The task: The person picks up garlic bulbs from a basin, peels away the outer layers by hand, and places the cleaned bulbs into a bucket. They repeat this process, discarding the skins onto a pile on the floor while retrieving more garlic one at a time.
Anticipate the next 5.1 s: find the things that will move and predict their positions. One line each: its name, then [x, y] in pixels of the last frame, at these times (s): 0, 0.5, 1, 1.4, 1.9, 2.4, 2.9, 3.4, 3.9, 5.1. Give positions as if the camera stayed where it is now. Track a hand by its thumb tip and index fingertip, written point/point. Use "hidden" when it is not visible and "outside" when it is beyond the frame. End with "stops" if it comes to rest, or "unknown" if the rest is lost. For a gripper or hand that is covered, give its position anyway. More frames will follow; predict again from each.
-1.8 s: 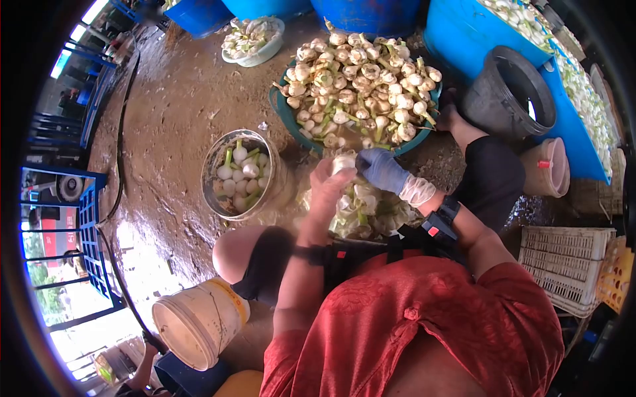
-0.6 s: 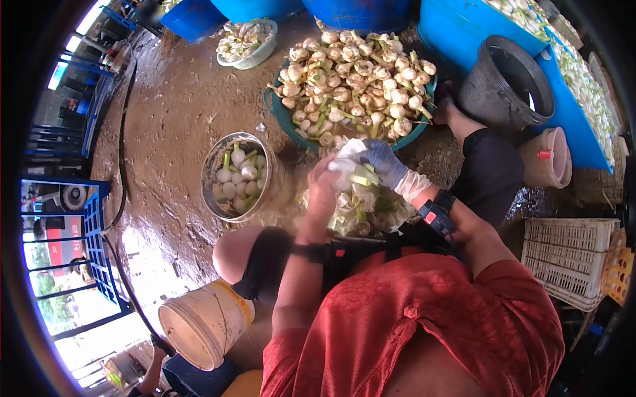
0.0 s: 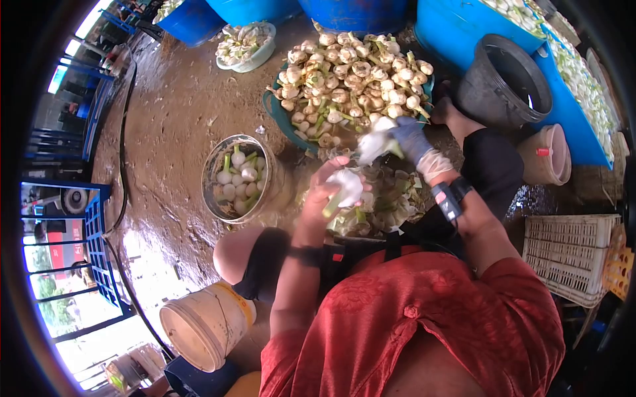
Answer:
large white garlic bulb: [345, 188] [351, 168] [356, 164] [361, 164] [376, 152] hidden hidden hidden hidden hidden
round white garlic bulb: hidden hidden hidden hidden hidden hidden hidden hidden [343, 115] [352, 164]
left hand: [340, 182]/[351, 161] [363, 174]/[347, 151] [343, 166]/[340, 163] [343, 173]/[343, 169] [349, 181]/[351, 178] [362, 180]/[365, 176] [368, 179]/[365, 168] [357, 167]/[354, 160] [349, 160]/[345, 157] [343, 173]/[343, 175]
right hand: [388, 133]/[391, 129] [365, 189]/[359, 189] [369, 179]/[366, 180] [377, 172]/[374, 183] [388, 159]/[385, 175] [461, 11]/[449, 5] [330, 115]/[342, 104] [341, 121]/[342, 116] [341, 114]/[340, 110] [353, 167]/[354, 157]

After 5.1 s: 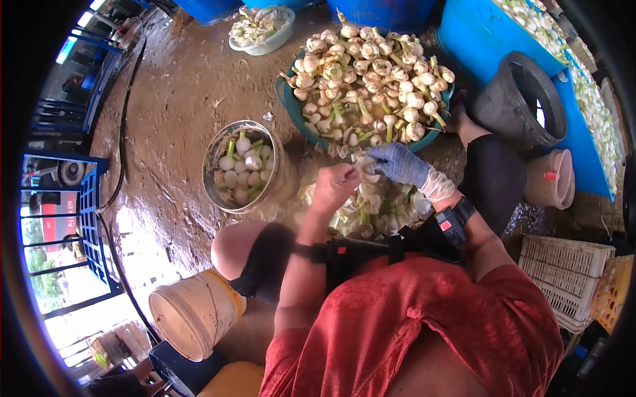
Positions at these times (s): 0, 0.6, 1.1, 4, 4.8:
round white garlic bulb: [367, 167] [369, 169] [365, 152] outside hidden
left hand: [356, 175]/[357, 177] [349, 165]/[355, 169] [358, 166]/[368, 163] [382, 162]/[385, 162] [380, 173]/[377, 173]
right hand: [368, 170]/[370, 160] [376, 164]/[368, 162] [371, 167]/[373, 137] [504, 34]/[502, 30] [354, 139]/[348, 132]

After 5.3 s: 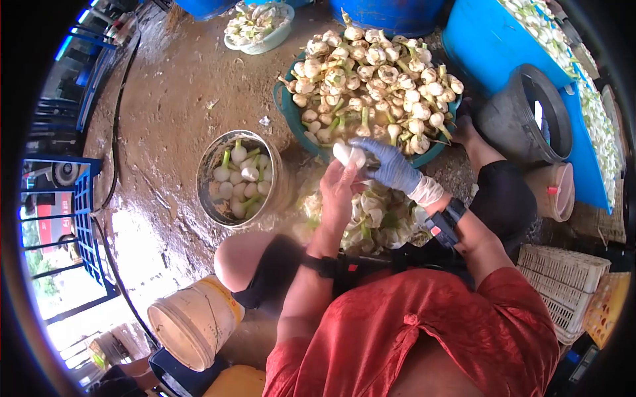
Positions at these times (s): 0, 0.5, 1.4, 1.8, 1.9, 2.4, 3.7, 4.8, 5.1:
small garlic bulb with green stem: [348, 155] [374, 204] [363, 200] [364, 197] [367, 197] [365, 196] [358, 189] [363, 195] [363, 197]
left hand: [349, 163]/[353, 160] [376, 205]/[375, 197] [369, 205]/[366, 190] [368, 199]/[365, 184] [369, 199]/[366, 184] [360, 194]/[367, 182] [361, 187]/[358, 177] [366, 197]/[360, 181] [368, 202]/[367, 192]
right hand: [357, 173]/[355, 140] [374, 168]/[376, 166] [377, 192]/[376, 188] [386, 182]/[385, 180] [384, 187]/[382, 182] [379, 193]/[376, 179] [369, 192]/[369, 183] [378, 192]/[376, 181] [376, 191]/[377, 186]

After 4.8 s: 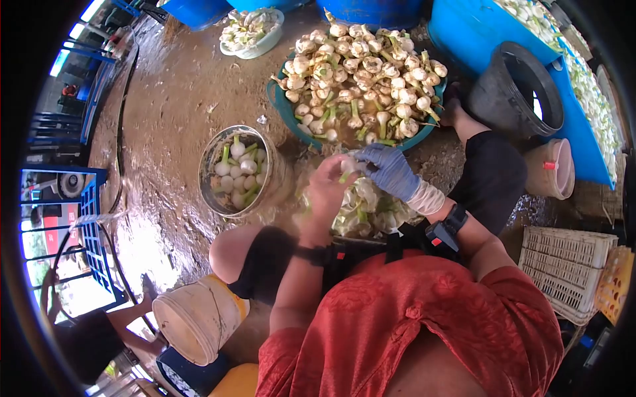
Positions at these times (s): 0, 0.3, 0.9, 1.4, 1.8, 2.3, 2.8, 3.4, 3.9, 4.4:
small garlic bulb with green stem: [348, 169] [349, 172] [323, 161] [234, 147] hidden hidden hidden hidden hidden hidden
garlic bulb with thick green stem: hidden hidden hidden hidden hidden [337, 153] [348, 164] [344, 168] [354, 168] [339, 164]
left hand: [353, 174]/[346, 158] [356, 179]/[354, 168] [313, 160]/[312, 161] [286, 163]/[289, 162] [326, 154]/[329, 153] [327, 145]/[338, 147] [359, 167]/[340, 152] [332, 160]/[338, 154] [343, 167]/[356, 175] [346, 167]/[346, 154]
right hand: [363, 167]/[360, 157] [362, 168]/[363, 163] [367, 200]/[372, 193] [360, 177]/[365, 173] [371, 143]/[375, 141] [355, 153]/[353, 146] [359, 150]/[358, 160] [355, 168]/[356, 162] [367, 163]/[360, 155] [366, 151]/[361, 147]

